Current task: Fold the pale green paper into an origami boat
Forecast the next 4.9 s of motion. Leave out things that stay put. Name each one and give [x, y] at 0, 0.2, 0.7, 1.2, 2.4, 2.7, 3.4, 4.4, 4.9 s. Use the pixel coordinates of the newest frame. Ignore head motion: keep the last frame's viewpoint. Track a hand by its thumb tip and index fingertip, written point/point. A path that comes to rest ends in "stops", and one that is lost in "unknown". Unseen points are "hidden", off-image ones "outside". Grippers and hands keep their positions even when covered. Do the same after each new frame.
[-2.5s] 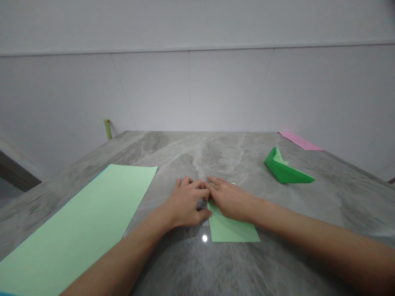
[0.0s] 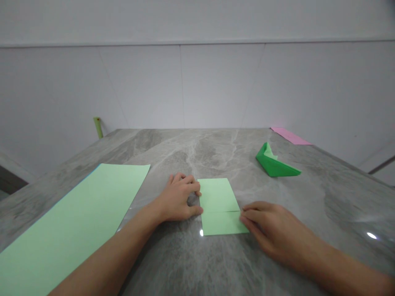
small folded pale green paper: [220, 205] [211, 197] [209, 198] [205, 189] [203, 201] [204, 202] [199, 198] [201, 225] [204, 222]
left hand: [201, 212]/[200, 198] [195, 204]/[196, 193] [193, 186]/[193, 178] [194, 177]/[191, 168] [188, 172]/[191, 181] [184, 169]/[188, 182] [190, 175]/[189, 188] [204, 198]/[191, 209] [201, 195]/[191, 205]
right hand: [244, 218]/[242, 227] [222, 196]/[229, 200] [212, 195]/[217, 194] [214, 184]/[215, 188] [205, 195]/[202, 196] [205, 196]/[202, 197] [205, 197]/[202, 197] [206, 196]/[207, 196] [208, 189]/[212, 191]

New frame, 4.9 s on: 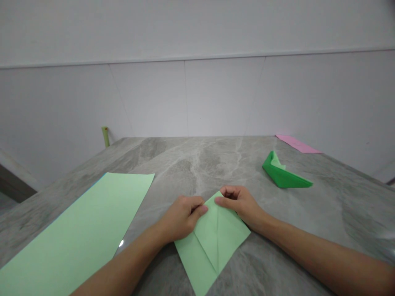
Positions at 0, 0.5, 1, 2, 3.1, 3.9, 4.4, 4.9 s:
right hand: [214, 202]/[219, 204] [216, 195]/[221, 206] [217, 193]/[222, 205] [215, 198]/[217, 204] [213, 201]/[217, 211] [213, 200]/[214, 209] [211, 204]/[215, 212] [210, 214]/[214, 217]

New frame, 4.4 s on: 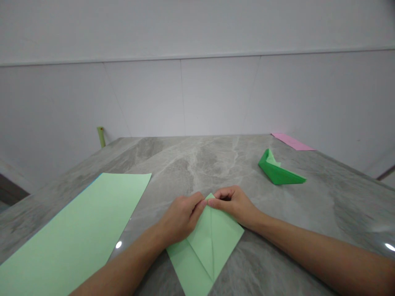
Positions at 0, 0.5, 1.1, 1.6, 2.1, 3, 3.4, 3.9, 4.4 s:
small folded pale green paper: [205, 240] [204, 236] [210, 216] [209, 211] [197, 199] [200, 184] [201, 197] [197, 196] [200, 188]
left hand: [206, 203]/[202, 214] [205, 201]/[200, 212] [205, 193]/[207, 196] [204, 192]/[208, 191] [191, 182]/[194, 184] [180, 173]/[198, 179] [192, 191]/[196, 180] [194, 187]/[191, 173] [201, 194]/[203, 186]
right hand: [208, 202]/[212, 210] [206, 211]/[210, 215] [211, 195]/[214, 174] [209, 199]/[211, 178] [208, 208]/[201, 189] [222, 182]/[219, 182] [221, 186]/[216, 188] [213, 206]/[200, 201] [215, 202]/[202, 196]

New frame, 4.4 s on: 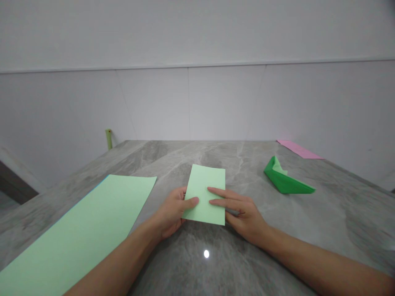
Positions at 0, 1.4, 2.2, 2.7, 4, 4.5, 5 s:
small folded pale green paper: [206, 194] [216, 190] [216, 191] [212, 206] [216, 211] [219, 215] [218, 214]
left hand: [207, 200]/[209, 192] [216, 228]/[219, 211] [219, 211]/[215, 215] [203, 214]/[200, 217] [205, 241]/[214, 213] [209, 249]/[215, 209] [208, 245]/[210, 198]
right hand: [221, 209]/[208, 202] [222, 197]/[221, 200] [219, 198]/[222, 191] [217, 199]/[222, 209] [219, 201]/[221, 207] [220, 203]/[220, 207] [219, 203]/[218, 206]

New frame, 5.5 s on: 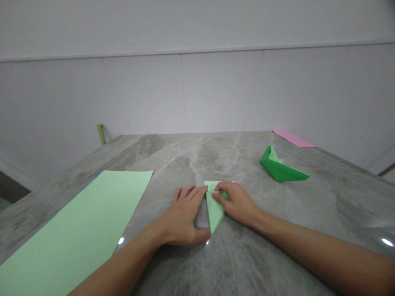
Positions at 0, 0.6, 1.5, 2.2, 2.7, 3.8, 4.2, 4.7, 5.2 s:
left hand: [207, 236]/[208, 189] [209, 238]/[209, 190] [216, 227]/[210, 190] [220, 239]/[211, 189] [221, 240]/[211, 190] [219, 239]/[212, 194] [220, 240]/[212, 195] [216, 230]/[210, 209] [216, 233]/[211, 202]

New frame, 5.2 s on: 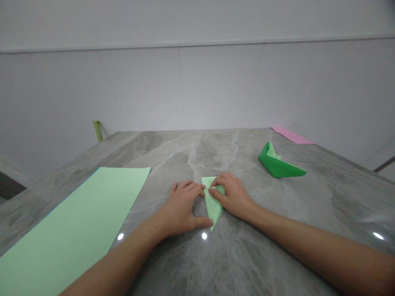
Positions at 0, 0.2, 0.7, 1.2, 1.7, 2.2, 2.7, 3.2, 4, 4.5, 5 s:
left hand: [213, 227]/[208, 198] [213, 228]/[209, 196] [214, 228]/[209, 201] [214, 229]/[207, 201] [213, 226]/[209, 202] [211, 218]/[209, 205] [212, 224]/[209, 205] [214, 226]/[210, 205] [213, 226]/[210, 197] [215, 231]/[209, 191] [215, 230]/[209, 193]
right hand: [211, 189]/[210, 189] [210, 189]/[211, 190] [210, 189]/[211, 189] [211, 189]/[211, 189] [210, 188]/[211, 189] [211, 189]/[210, 189] [214, 210]/[210, 175] [215, 224]/[207, 177] [214, 188]/[215, 188] stops

